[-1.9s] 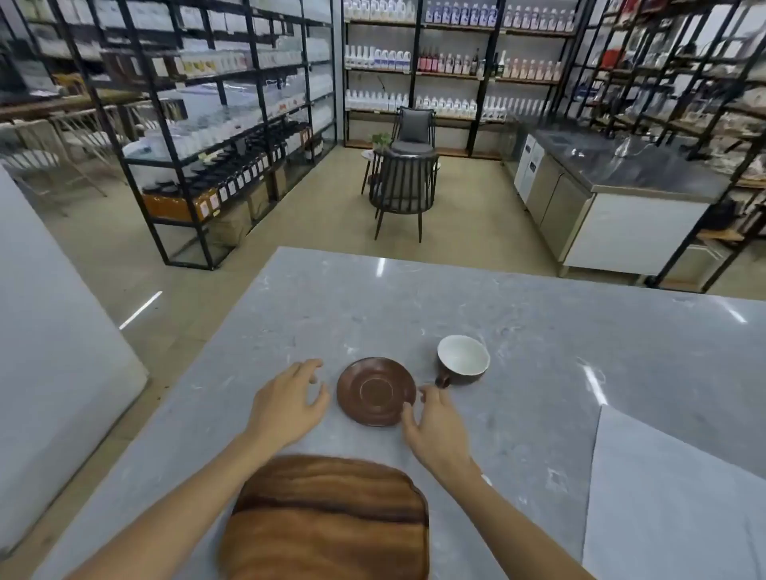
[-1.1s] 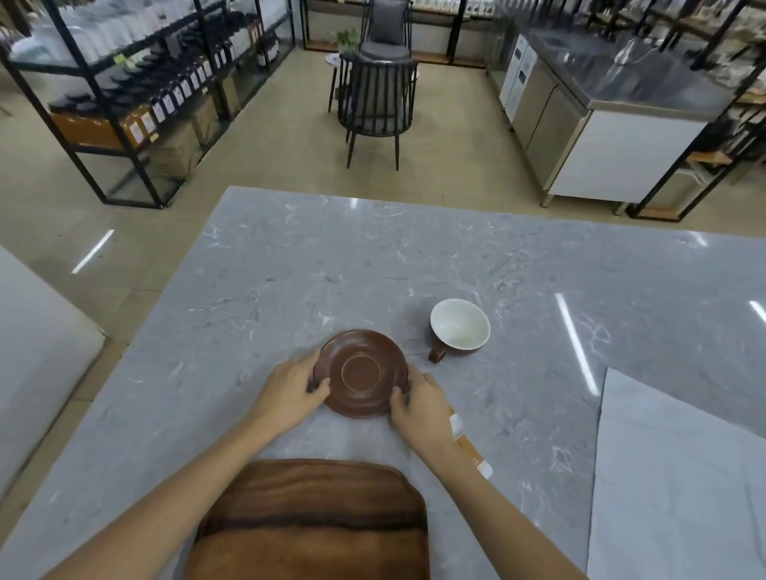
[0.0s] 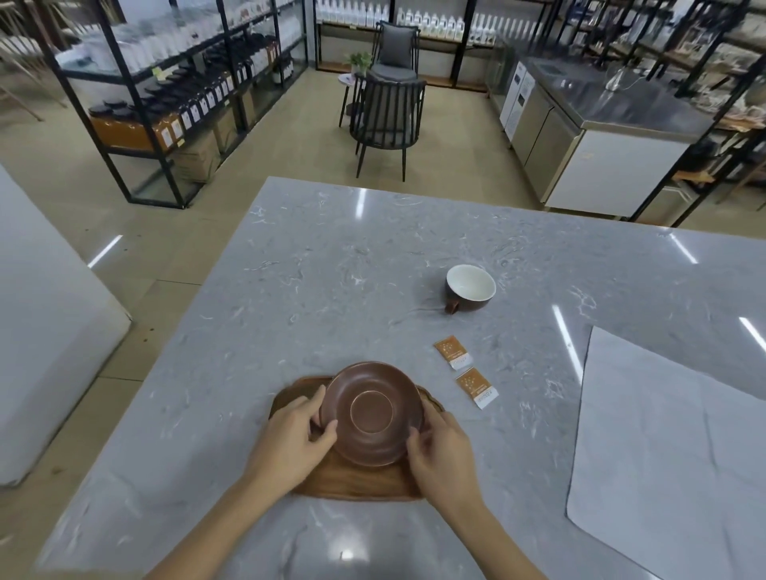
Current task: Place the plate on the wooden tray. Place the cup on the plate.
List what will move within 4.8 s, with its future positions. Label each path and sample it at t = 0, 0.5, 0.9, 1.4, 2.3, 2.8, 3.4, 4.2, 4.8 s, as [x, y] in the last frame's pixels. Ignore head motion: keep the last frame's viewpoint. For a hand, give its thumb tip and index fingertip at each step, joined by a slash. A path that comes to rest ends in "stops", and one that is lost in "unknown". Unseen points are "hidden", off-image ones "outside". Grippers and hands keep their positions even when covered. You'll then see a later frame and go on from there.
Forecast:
brown saucer plate: [371, 414] [367, 433] stops
brown cup with white interior: [469, 287] [469, 287] [469, 287] [469, 287] [469, 287] [471, 285] [469, 286] [447, 287] [402, 348]
left hand: [336, 421]/[326, 378] [331, 439]/[318, 397] [333, 436]/[319, 394] [327, 422]/[316, 391] [408, 292]/[413, 275] [445, 295]/[463, 267] [445, 298]/[465, 268] [434, 311]/[440, 262] [386, 385]/[388, 316]
right hand: [414, 428]/[410, 392] [408, 448]/[406, 415] [411, 447]/[416, 413] [413, 440]/[419, 416] [468, 321]/[465, 322] [454, 305]/[450, 308] [456, 310]/[451, 320] [450, 328]/[441, 330] [409, 405]/[400, 412]

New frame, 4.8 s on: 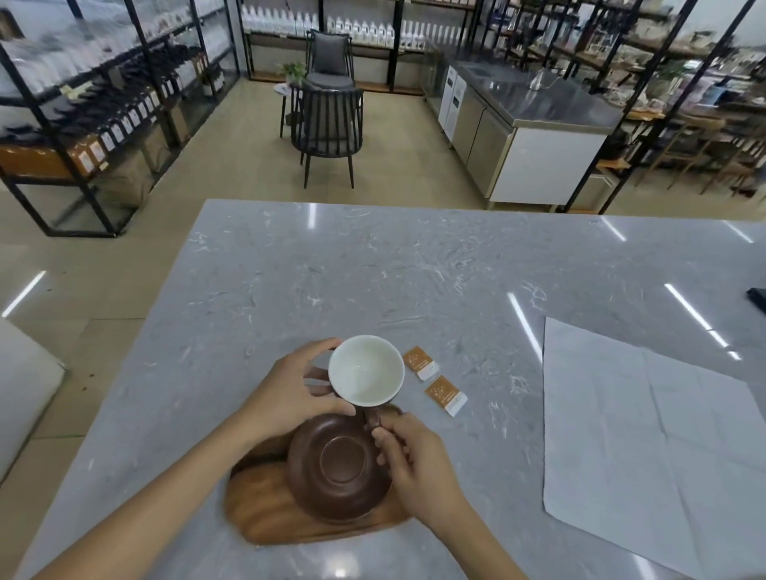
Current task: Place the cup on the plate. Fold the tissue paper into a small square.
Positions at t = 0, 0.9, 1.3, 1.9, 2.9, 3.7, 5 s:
brown cup with white interior: [366, 372] [344, 450] stops
white tissue paper: [658, 439] [658, 439] [658, 439] [658, 439] [658, 439] [658, 439] [611, 393]
left hand: [354, 414]/[348, 340] [326, 504]/[330, 419] [329, 502]/[324, 414] [329, 499]/[313, 422] [330, 500]/[316, 426] [522, 491]/[525, 464] [593, 375]/[594, 374]
right hand: [380, 431]/[371, 440] [352, 515]/[353, 538] [370, 498]/[364, 492] [361, 472]/[377, 420] [368, 465]/[382, 417] [597, 523]/[588, 497] outside

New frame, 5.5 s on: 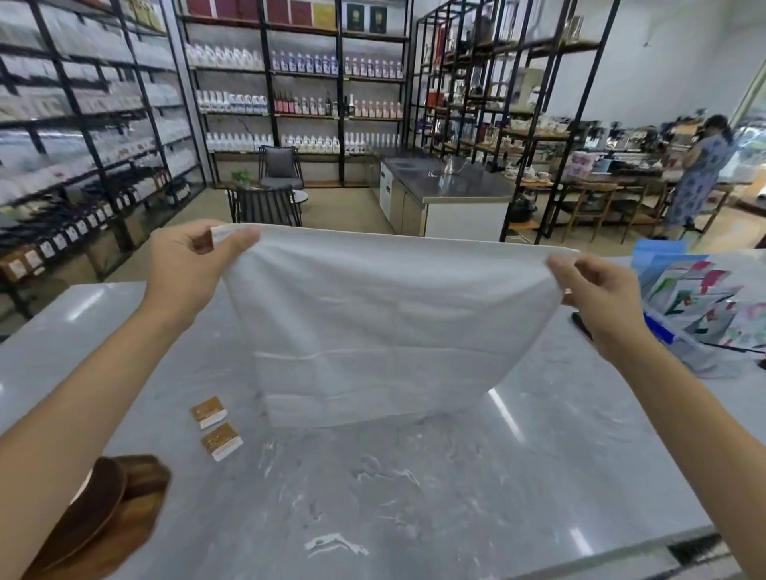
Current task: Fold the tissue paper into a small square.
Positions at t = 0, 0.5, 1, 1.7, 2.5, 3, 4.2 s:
white tissue paper: [389, 325] [376, 369] [366, 410] [365, 454] [366, 469] [371, 481] [362, 354]
left hand: [251, 228]/[247, 233] [236, 231]/[235, 233] [249, 329]/[255, 321] [224, 514]/[245, 502] [254, 436]/[253, 429] [258, 425]/[264, 412] [234, 332]/[235, 325]
right hand: [554, 256]/[546, 259] [520, 228]/[515, 239] [480, 320]/[480, 322] [498, 473]/[491, 468] [470, 416]/[474, 407] [470, 408]/[458, 398] [479, 323]/[475, 321]

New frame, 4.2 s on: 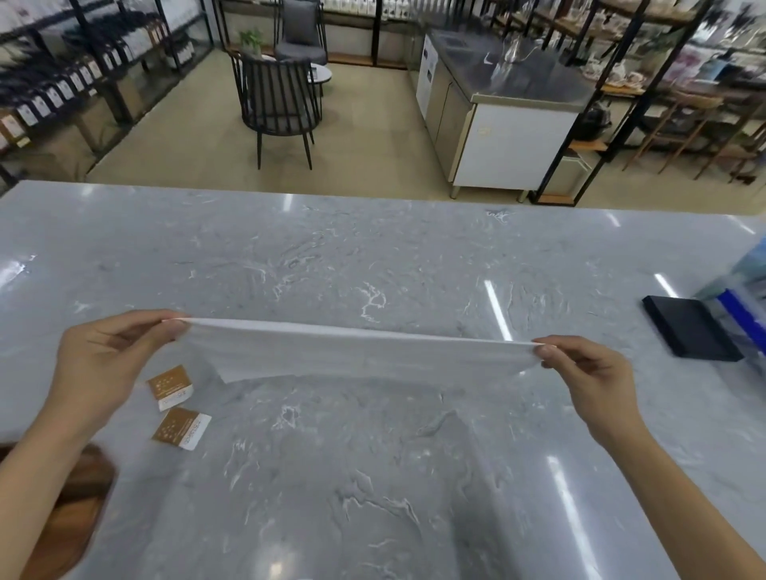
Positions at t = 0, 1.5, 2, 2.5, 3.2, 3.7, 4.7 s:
white tissue paper: [365, 353] [378, 475] [388, 465] [409, 385] [385, 422] stops
left hand: [173, 324]/[176, 313] [473, 411]/[472, 384] [493, 386]/[490, 382] [385, 261]/[386, 263] [306, 443]/[315, 444] [305, 465]/[311, 465] [358, 383]/[362, 347]
right hand: [546, 349]/[539, 344] [502, 518]/[515, 495] [509, 481]/[520, 498] [503, 287]/[506, 288] [446, 478]/[442, 471] [438, 515]/[435, 506] [435, 412]/[449, 383]

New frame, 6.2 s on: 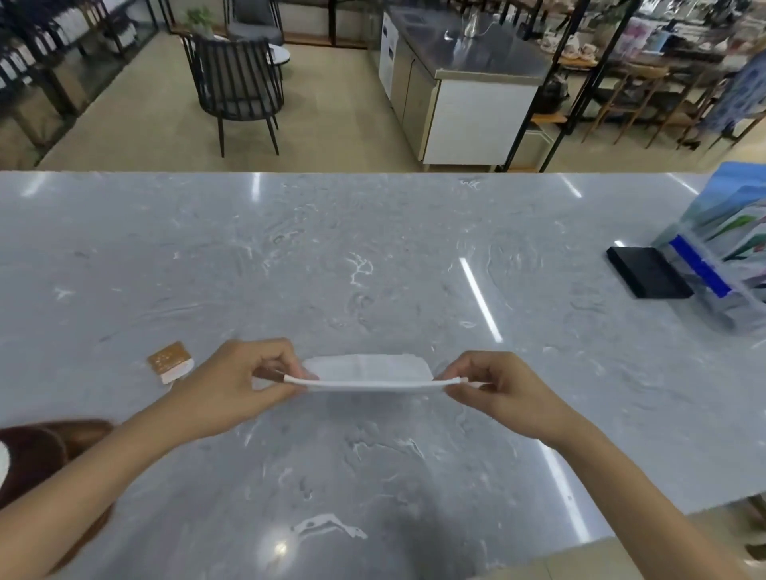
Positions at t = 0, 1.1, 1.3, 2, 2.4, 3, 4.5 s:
white tissue paper: [369, 373] [364, 437] [367, 437] [367, 429] [372, 419] [370, 420] [375, 435]
left hand: [303, 392]/[298, 386] [306, 409]/[305, 404] [315, 412]/[320, 390] [334, 443]/[325, 400] [339, 414]/[337, 386] [368, 371]/[375, 346] [340, 460]/[362, 433]
right hand: [450, 387]/[443, 386] [430, 412]/[432, 401] [418, 421]/[426, 394] [403, 410]/[416, 371] [383, 365]/[401, 334] [408, 374]/[413, 362] [407, 462]/[394, 441]

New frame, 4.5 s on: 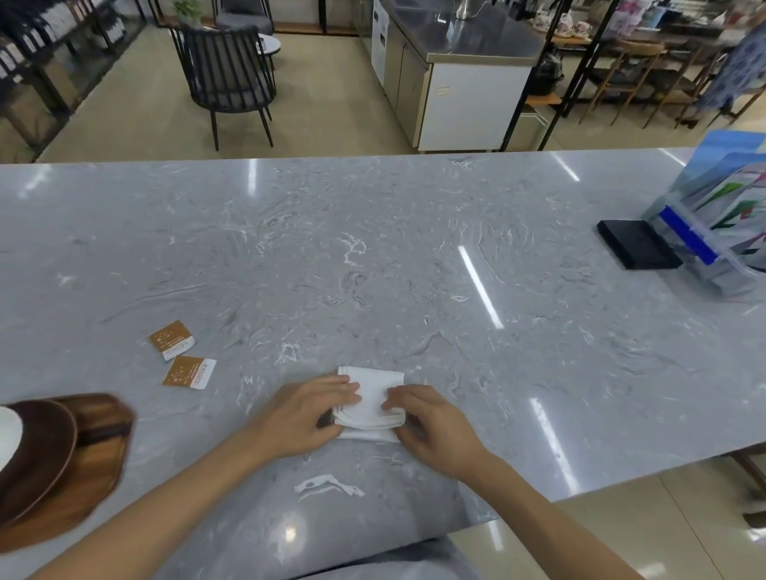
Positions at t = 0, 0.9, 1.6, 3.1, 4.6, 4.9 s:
white tissue paper: [370, 401] [369, 409] [366, 410] [364, 433] [356, 454] [329, 453]
left hand: [337, 425]/[357, 399] [349, 442]/[349, 436] [356, 407]/[349, 363] [338, 443]/[360, 397] [346, 472]/[377, 453] [333, 467]/[343, 438]
right hand: [401, 425]/[389, 406] [388, 451]/[388, 433] [379, 406]/[393, 367] [393, 435]/[371, 401] [380, 448]/[387, 412] [344, 472]/[362, 437]

